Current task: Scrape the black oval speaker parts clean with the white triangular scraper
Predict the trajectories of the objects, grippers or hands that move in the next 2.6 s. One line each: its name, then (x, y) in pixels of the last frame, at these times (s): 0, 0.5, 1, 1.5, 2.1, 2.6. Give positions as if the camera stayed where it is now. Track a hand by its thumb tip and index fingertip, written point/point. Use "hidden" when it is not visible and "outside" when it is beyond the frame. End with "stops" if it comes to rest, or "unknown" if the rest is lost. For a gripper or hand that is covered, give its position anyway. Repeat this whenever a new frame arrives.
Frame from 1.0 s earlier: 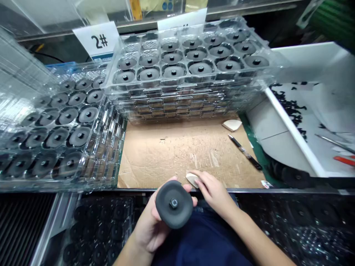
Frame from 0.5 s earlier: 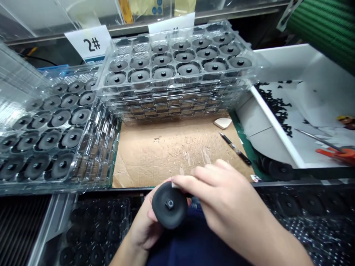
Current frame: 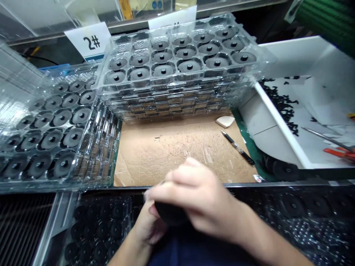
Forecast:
black oval speaker part: (171, 211) (162, 189) (160, 177) (166, 192) (174, 210) (172, 215)
white triangular scraper: (149, 195) (189, 167) (143, 180) (175, 176) (201, 172) (151, 195)
left hand: (162, 198)/(169, 181) (152, 200)/(161, 170) (159, 196)/(163, 174) unknown
right hand: (170, 196)/(152, 199) (188, 171)/(180, 161) (164, 194)/(149, 181) (167, 198)/(156, 204) (199, 176)/(190, 168) (178, 194)/(159, 197)

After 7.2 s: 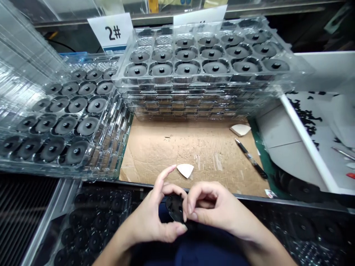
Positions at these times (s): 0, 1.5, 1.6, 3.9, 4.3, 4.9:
black oval speaker part: (176, 208) (323, 264) (324, 263) hidden hidden hidden
black oval speaker part: hidden hidden hidden (190, 173) (168, 206) (155, 193)
left hand: (188, 232)/(175, 167) (227, 213)/(220, 200) (229, 214)/(221, 200) unknown
right hand: (187, 219)/(189, 212) (341, 265)/(341, 264) outside/(343, 265) (207, 173)/(191, 156) unknown

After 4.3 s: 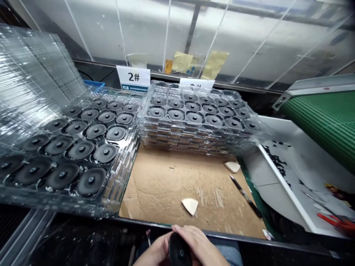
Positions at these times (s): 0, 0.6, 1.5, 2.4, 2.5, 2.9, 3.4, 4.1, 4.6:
black oval speaker part: (180, 251) (168, 233) (194, 211) (212, 260) (210, 257) (202, 246) (194, 228) (200, 235) (197, 235)
white triangular scraper: (190, 205) (190, 206) (201, 224) (206, 249) (207, 252) (202, 215) (214, 207) (212, 219) (203, 226)
left hand: (169, 238)/(192, 239) (159, 236)/(170, 219) (204, 224)/(196, 204) (228, 254)/(230, 253) unknown

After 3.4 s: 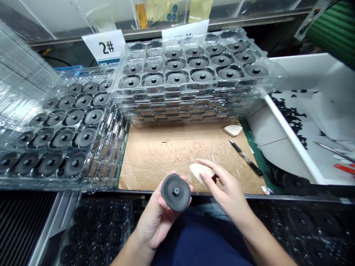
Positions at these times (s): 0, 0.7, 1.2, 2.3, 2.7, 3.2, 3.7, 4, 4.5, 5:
black oval speaker part: (176, 192) (180, 197) (177, 197) (179, 199) (175, 193) (176, 208) (177, 213) (174, 196) (178, 201) (184, 230)
white triangular scraper: (201, 172) (187, 183) (193, 189) (191, 176) (194, 181) (170, 185) (169, 191) (193, 191) (180, 188) (169, 200)
left hand: (164, 199)/(174, 176) (168, 209)/(176, 177) (161, 201)/(177, 177) (169, 210)/(176, 177) (162, 206)/(171, 174) (173, 203)/(176, 178) (166, 206)/(178, 180) (158, 200)/(174, 176) (170, 202)/(176, 182) (176, 203)/(190, 190)
right hand: (200, 176)/(194, 166) (199, 196)/(181, 194) (199, 185)/(191, 179) (200, 181)/(185, 179) (199, 181)/(191, 177) (182, 194)/(167, 184) (186, 193)/(170, 194) (200, 188)/(190, 184) (193, 193)/(177, 189) (194, 196)/(174, 195)

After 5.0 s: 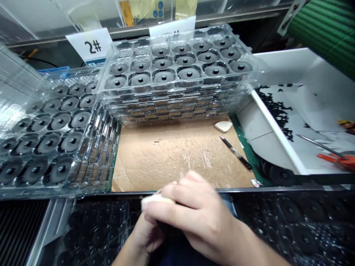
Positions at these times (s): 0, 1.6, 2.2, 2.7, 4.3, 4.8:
black oval speaker part: (171, 229) hidden (167, 177) (165, 191) (148, 218) outside
white triangular scraper: (154, 201) (171, 177) (155, 185) (178, 204) (189, 167) (189, 167)
right hand: (177, 195)/(159, 195) (181, 178)/(166, 179) (177, 189)/(163, 176) (182, 202)/(167, 199) unknown

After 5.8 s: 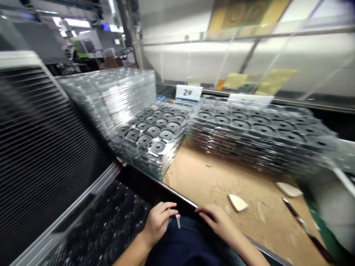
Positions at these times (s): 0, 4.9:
left hand: (168, 213)/(177, 213) (199, 172)/(195, 167)
right hand: (201, 211)/(197, 214) (255, 206)/(256, 197)

